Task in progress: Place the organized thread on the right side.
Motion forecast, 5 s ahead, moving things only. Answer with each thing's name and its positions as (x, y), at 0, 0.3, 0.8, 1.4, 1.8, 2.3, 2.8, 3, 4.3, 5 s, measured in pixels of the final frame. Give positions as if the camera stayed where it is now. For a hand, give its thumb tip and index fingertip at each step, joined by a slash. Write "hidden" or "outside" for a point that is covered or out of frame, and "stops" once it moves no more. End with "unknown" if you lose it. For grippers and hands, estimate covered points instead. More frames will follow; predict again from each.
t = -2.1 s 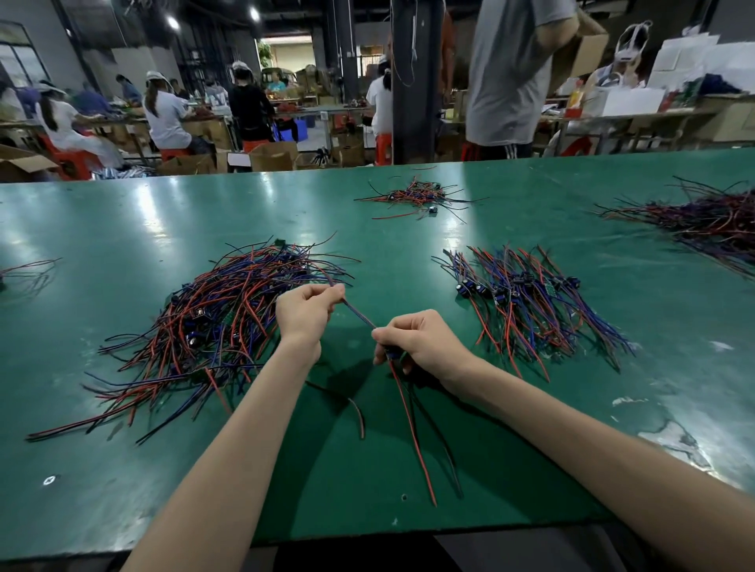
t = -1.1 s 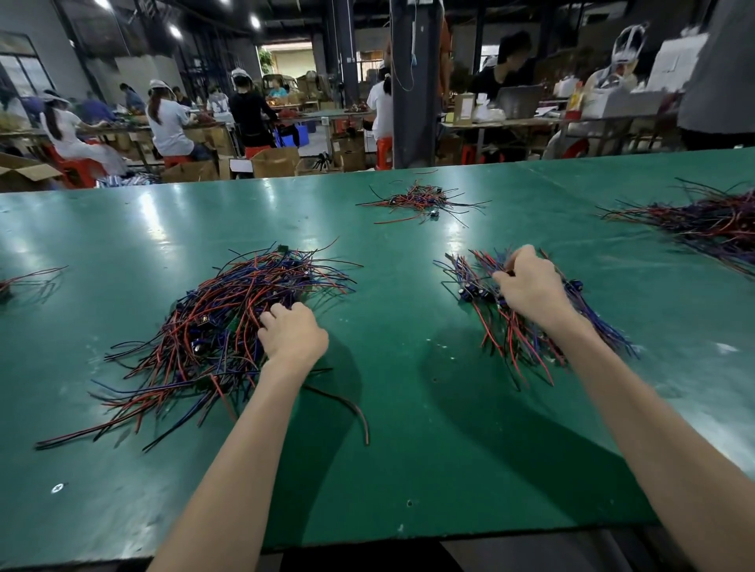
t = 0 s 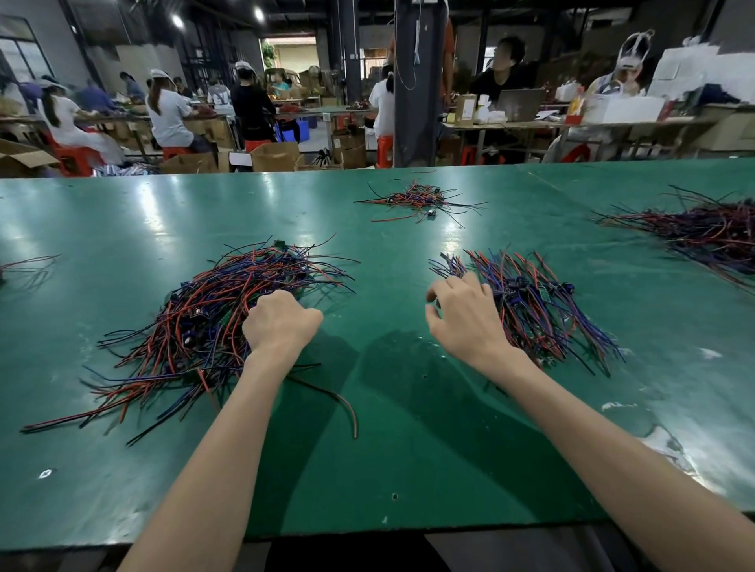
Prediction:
red, black and blue wire piece with small module: hidden hidden hidden (272, 268) (348, 319) (378, 329) (403, 304) (401, 301) (391, 330) (393, 333)
left hand: (300, 317)/(293, 325) (264, 298)/(249, 280) (258, 297)/(240, 291) (272, 252)/(261, 257) (353, 268)/(344, 280) (384, 294)/(388, 288) (393, 311)/(398, 302) (394, 313)/(397, 304) (394, 309)/(398, 312) (395, 304)/(388, 312)
right hand: (428, 299)/(431, 295) (413, 316)/(416, 314) (411, 319)/(412, 320) (411, 316)/(409, 321) (383, 326)/(377, 323) (381, 315)/(381, 319) (407, 288)/(410, 295) (405, 291)/(404, 298) (386, 323)/(387, 328) (384, 321)/(373, 328)

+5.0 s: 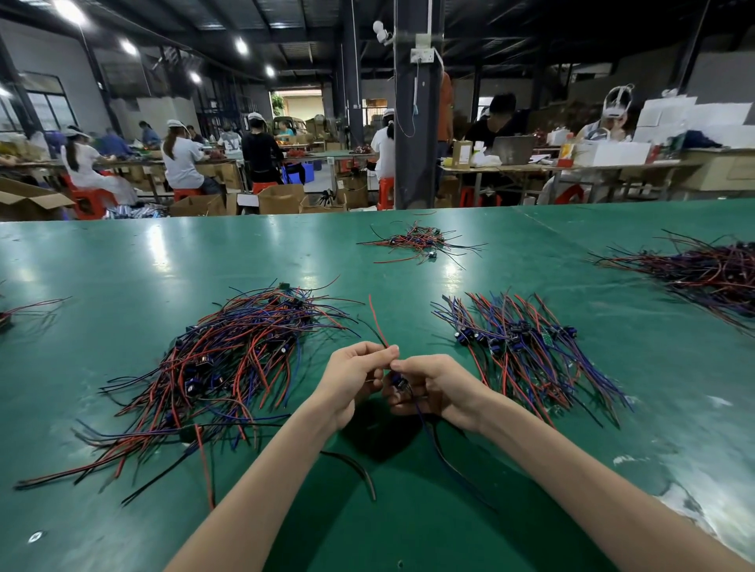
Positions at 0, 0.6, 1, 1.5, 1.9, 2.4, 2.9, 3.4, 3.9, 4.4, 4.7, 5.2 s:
red, black and blue wire piece with small module: (398, 381) (397, 392) (398, 392) (395, 396) (393, 399) (394, 398) (393, 399) (392, 395) (391, 398) (390, 404) stops
left hand: (399, 351)/(392, 359) (388, 354)/(393, 353) (379, 345)/(376, 347) (365, 345)/(360, 346) (348, 337)/(344, 342) (335, 323)/(333, 329) (327, 320)/(326, 326) (383, 354)/(388, 361) (381, 355)/(379, 360) (340, 336)/(340, 340) (333, 325)/(333, 335) (327, 326)/(330, 335)
right hand: (389, 369)/(378, 376) (389, 384)/(393, 392) (389, 383)/(394, 393) (385, 387)/(391, 402) (383, 391)/(391, 408) (382, 390)/(390, 407) (380, 389)/(387, 407) (383, 382)/(383, 398) (380, 387)/(385, 406) (376, 392)/(383, 411) stops

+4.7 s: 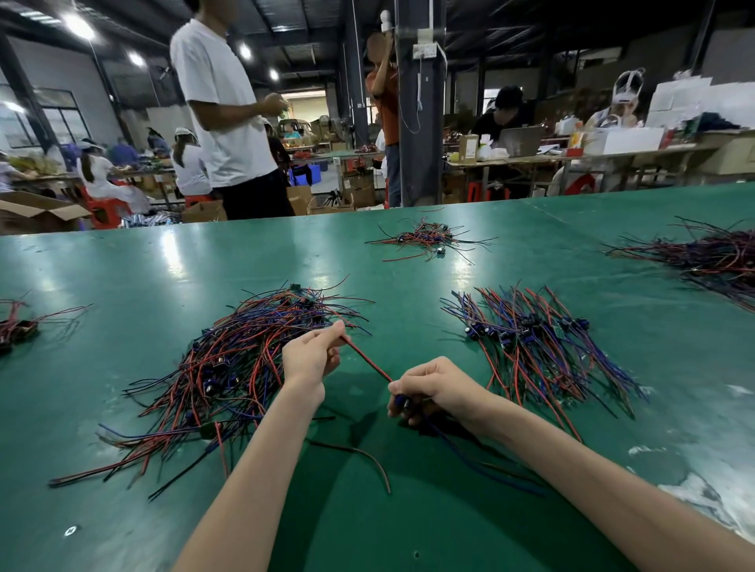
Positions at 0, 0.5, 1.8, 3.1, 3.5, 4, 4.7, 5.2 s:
red, black and blue wire piece with small module: (401, 401) (401, 401) (398, 404) (403, 395) (403, 382) (388, 361) (392, 354) (390, 346)
left hand: (343, 324)/(344, 334) (337, 325)/(341, 333) (337, 333)/(335, 340) (335, 316)/(331, 342) (365, 316)/(372, 337) (383, 335)/(390, 339) (406, 364)/(404, 335) (403, 360)/(400, 338)
right hand: (389, 389)/(394, 408) (389, 390)/(397, 409) (385, 393)/(392, 413) (389, 385)/(394, 400) (393, 368)/(391, 387) (396, 373)/(397, 372) (401, 373)/(396, 377) (400, 386)/(389, 391)

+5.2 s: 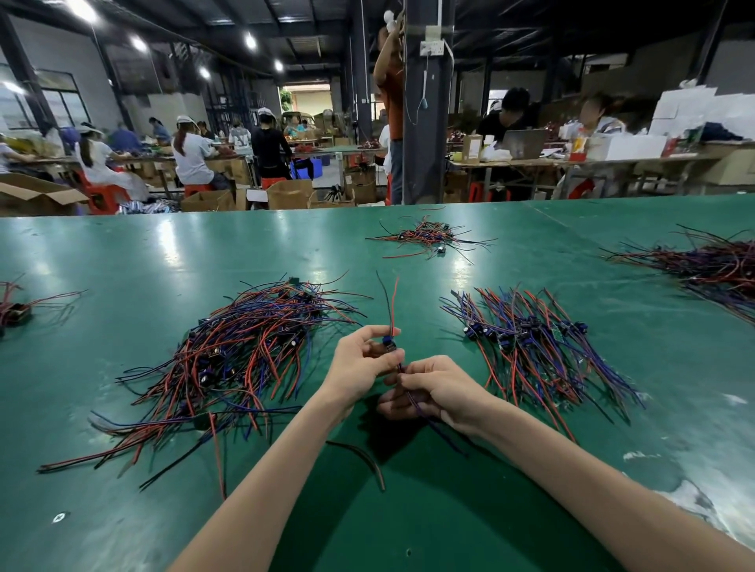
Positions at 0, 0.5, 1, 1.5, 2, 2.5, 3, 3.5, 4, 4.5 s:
red, black and blue wire piece with small module: (388, 342) (382, 337) (373, 335) (362, 328) (345, 319) (333, 315) (328, 313) (328, 315) (331, 318) (348, 321)
left hand: (401, 356)/(399, 334) (395, 347)/(389, 328) (385, 343)/(379, 327) (375, 337)/(368, 319) (358, 325)/(350, 309) (346, 320)/(335, 306) (341, 317)/(331, 303) (341, 319)/(331, 306) (346, 325)/(336, 314) (360, 328)/(354, 322)
right hand: (397, 382)/(386, 387) (387, 384)/(382, 392) (392, 392)/(382, 396) (393, 391)/(380, 398) (392, 399)/(380, 404) (385, 400)/(373, 414) (389, 395)/(370, 405) (387, 404)/(365, 410) (386, 399)/(370, 409) (396, 397)/(369, 403)

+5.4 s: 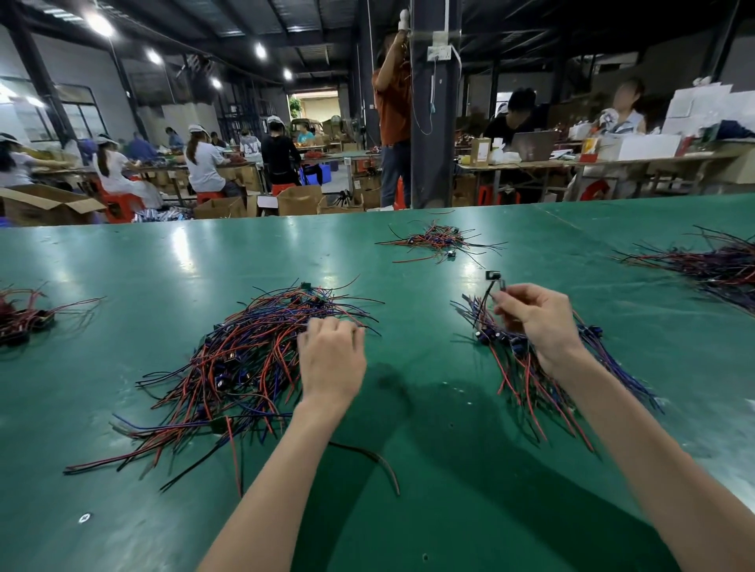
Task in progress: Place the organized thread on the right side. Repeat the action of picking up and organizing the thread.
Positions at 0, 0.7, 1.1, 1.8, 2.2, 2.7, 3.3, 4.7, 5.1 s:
red, black and blue wire piece with small module: (493, 280) (528, 346) (540, 273) (536, 314) hidden hidden hidden hidden hidden
red, black and blue wire piece with green board: hidden hidden hidden hidden hidden hidden hidden (357, 305) (448, 338)
left hand: (357, 324)/(350, 325) (292, 348)/(276, 334) (295, 351)/(278, 337) (284, 354)/(270, 346) (284, 308)/(284, 308) (234, 324)/(226, 322) (249, 329)/(237, 326) (372, 281)/(371, 286) (411, 327)/(413, 338)
right hand: (494, 298)/(492, 298) (549, 349)/(544, 352) (541, 288)/(540, 268) (526, 316)/(533, 308) (466, 360)/(447, 337) (431, 375)/(418, 367) (429, 375)/(416, 370) (410, 349)/(405, 343) (447, 319)/(437, 328)

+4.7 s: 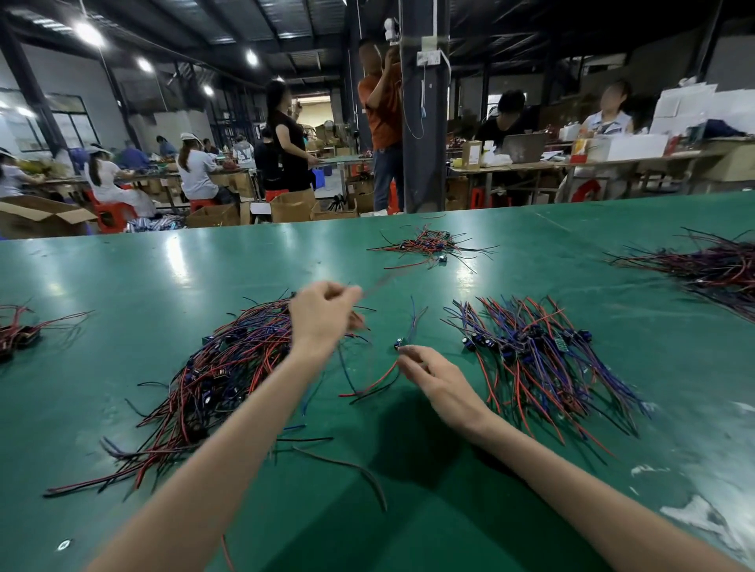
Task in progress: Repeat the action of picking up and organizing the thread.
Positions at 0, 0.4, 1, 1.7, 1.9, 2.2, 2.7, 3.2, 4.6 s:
red, black and blue wire piece with green board: (344, 316) (437, 348) (414, 382) (406, 391) (404, 391) (404, 390) (399, 407) (396, 412) (392, 405)
left hand: (359, 292)/(358, 297) (400, 337)/(402, 347) (326, 356)/(318, 360) (407, 369)/(410, 369) (404, 366)/(407, 360) (403, 367)/(399, 361) (362, 340)/(362, 344) (336, 331)/(341, 341) (334, 330)/(339, 342)
right hand: (399, 360)/(394, 354) (435, 329)/(425, 338) (403, 364)/(408, 375) (395, 374)/(395, 383) (394, 374)/(396, 385) (394, 377)/(401, 387) (385, 392)/(399, 401) (383, 398)/(399, 410) (380, 393)/(387, 405)

